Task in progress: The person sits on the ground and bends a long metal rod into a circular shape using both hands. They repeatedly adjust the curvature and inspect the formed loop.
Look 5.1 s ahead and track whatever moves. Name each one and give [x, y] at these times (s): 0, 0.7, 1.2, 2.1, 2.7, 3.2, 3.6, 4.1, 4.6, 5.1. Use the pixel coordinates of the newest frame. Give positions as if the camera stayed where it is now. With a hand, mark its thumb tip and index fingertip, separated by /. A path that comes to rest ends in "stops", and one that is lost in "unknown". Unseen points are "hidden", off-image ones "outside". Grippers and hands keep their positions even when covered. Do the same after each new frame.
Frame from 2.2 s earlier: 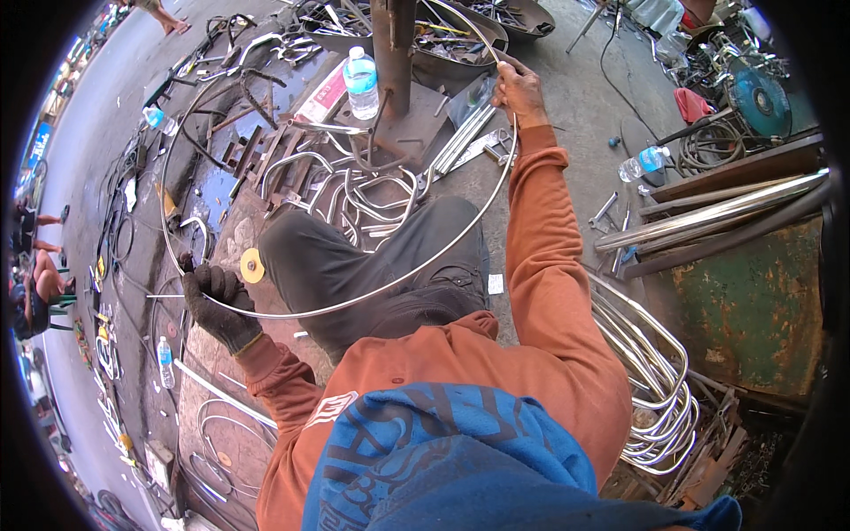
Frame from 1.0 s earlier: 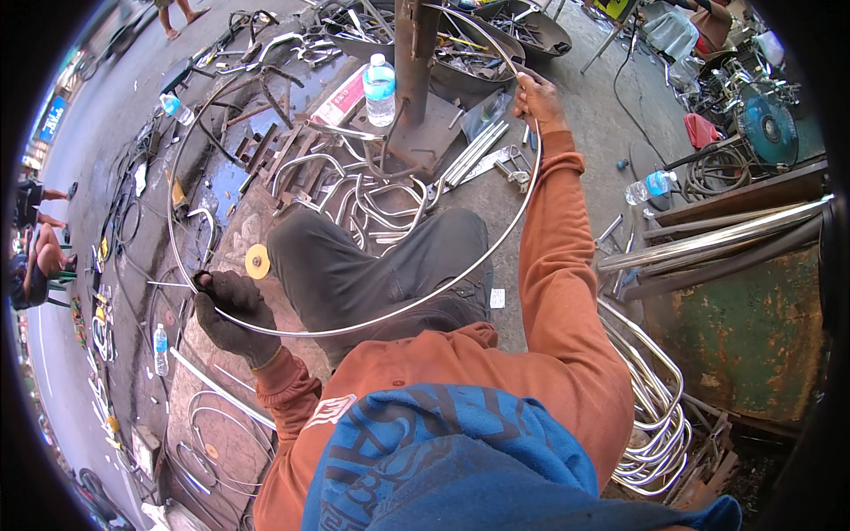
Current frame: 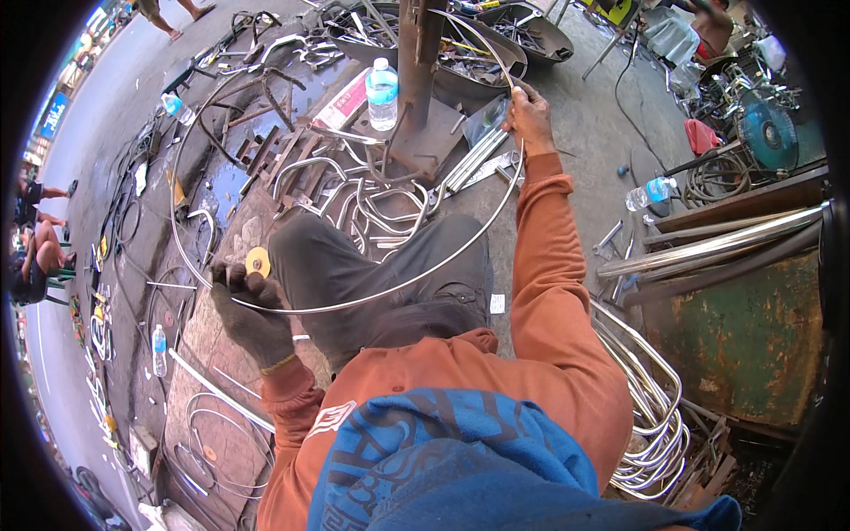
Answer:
long curved metal rod: [319, 311] [313, 294] [296, 237] [307, 310] [329, 308] [341, 289] [348, 214] [381, 315] [431, 302] [414, 207]
left hand: [217, 282]/[223, 266] [205, 260]/[224, 271] [181, 173]/[196, 183] [194, 275]/[214, 294] [213, 283]/[235, 288] [247, 277]/[258, 271] [202, 180]/[210, 184] [220, 289]/[233, 288] [245, 292]/[257, 299] [230, 210]/[239, 209]
right hand: [516, 88]/[504, 83] [481, 37]/[476, 41] [484, 49]/[478, 48] [477, 37]/[475, 41] [505, 69]/[504, 71] [513, 82]/[514, 83] [506, 86]/[506, 67] [526, 71]/[525, 74] [516, 70]/[504, 65] [498, 93]/[492, 83]

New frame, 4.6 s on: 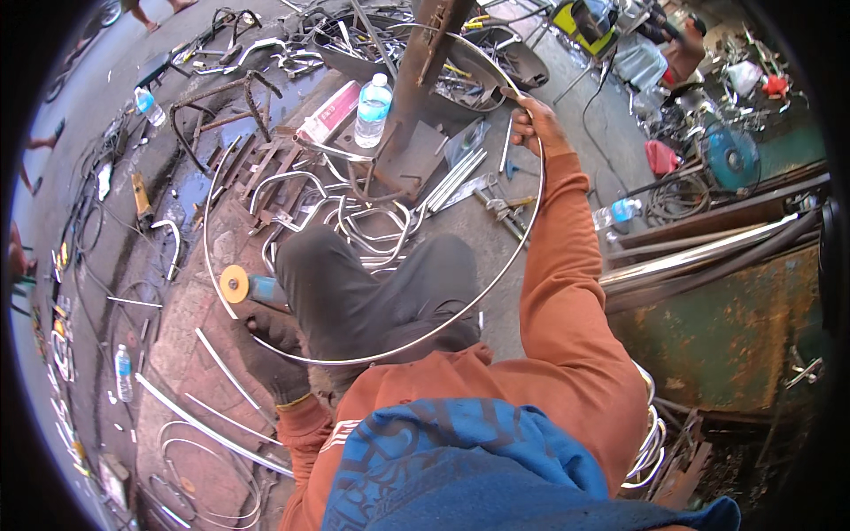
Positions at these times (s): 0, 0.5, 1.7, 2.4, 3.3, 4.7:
long curved metal rod: [445, 325] [422, 232] [469, 253] [528, 195] [489, 206] [549, 131]
left hand: [240, 319]/[255, 327] [220, 226]/[230, 225] [253, 309]/[265, 308] [254, 304]/[270, 305] [239, 293]/[240, 286] [303, 311]/[321, 322]
right hand: [519, 103]/[508, 97] [502, 124]/[497, 114] [506, 129]/[503, 121] [510, 99]/[500, 91] [502, 146]/[506, 158] [515, 87]/[508, 86]

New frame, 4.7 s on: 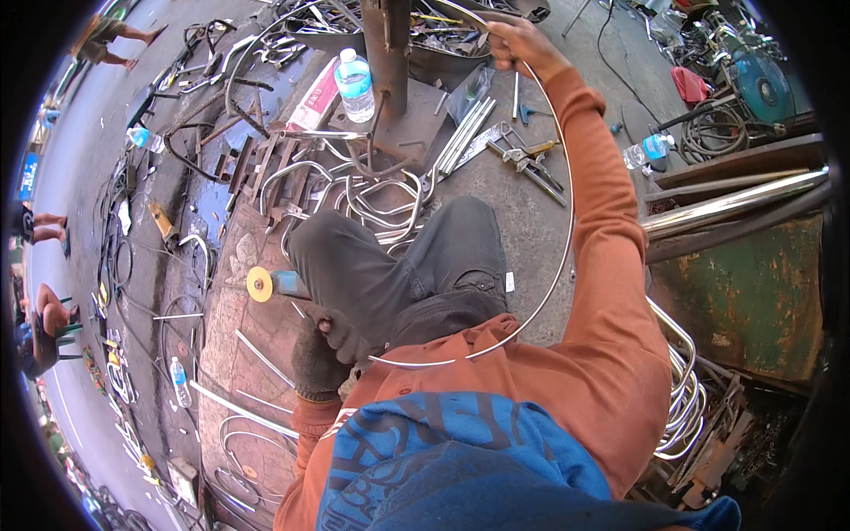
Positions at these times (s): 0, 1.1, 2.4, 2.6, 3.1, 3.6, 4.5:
long curved metal rod: [534, 74] [553, 109] [515, 36] [504, 25] [493, 38] [459, 4] outside
left hand: [302, 318]/[320, 326] [400, 356]/[416, 350] [459, 350]/[479, 341] [471, 338]/[490, 326] [352, 302]/[369, 320] [490, 309]/[507, 298] [509, 296]/[525, 283]
right hand: [491, 28]/[483, 29] [517, 50]/[501, 43] [534, 53]/[519, 46] [519, 40]/[506, 35] [509, 57]/[496, 47] [499, 28]/[482, 17] [482, 13]/[471, 8]

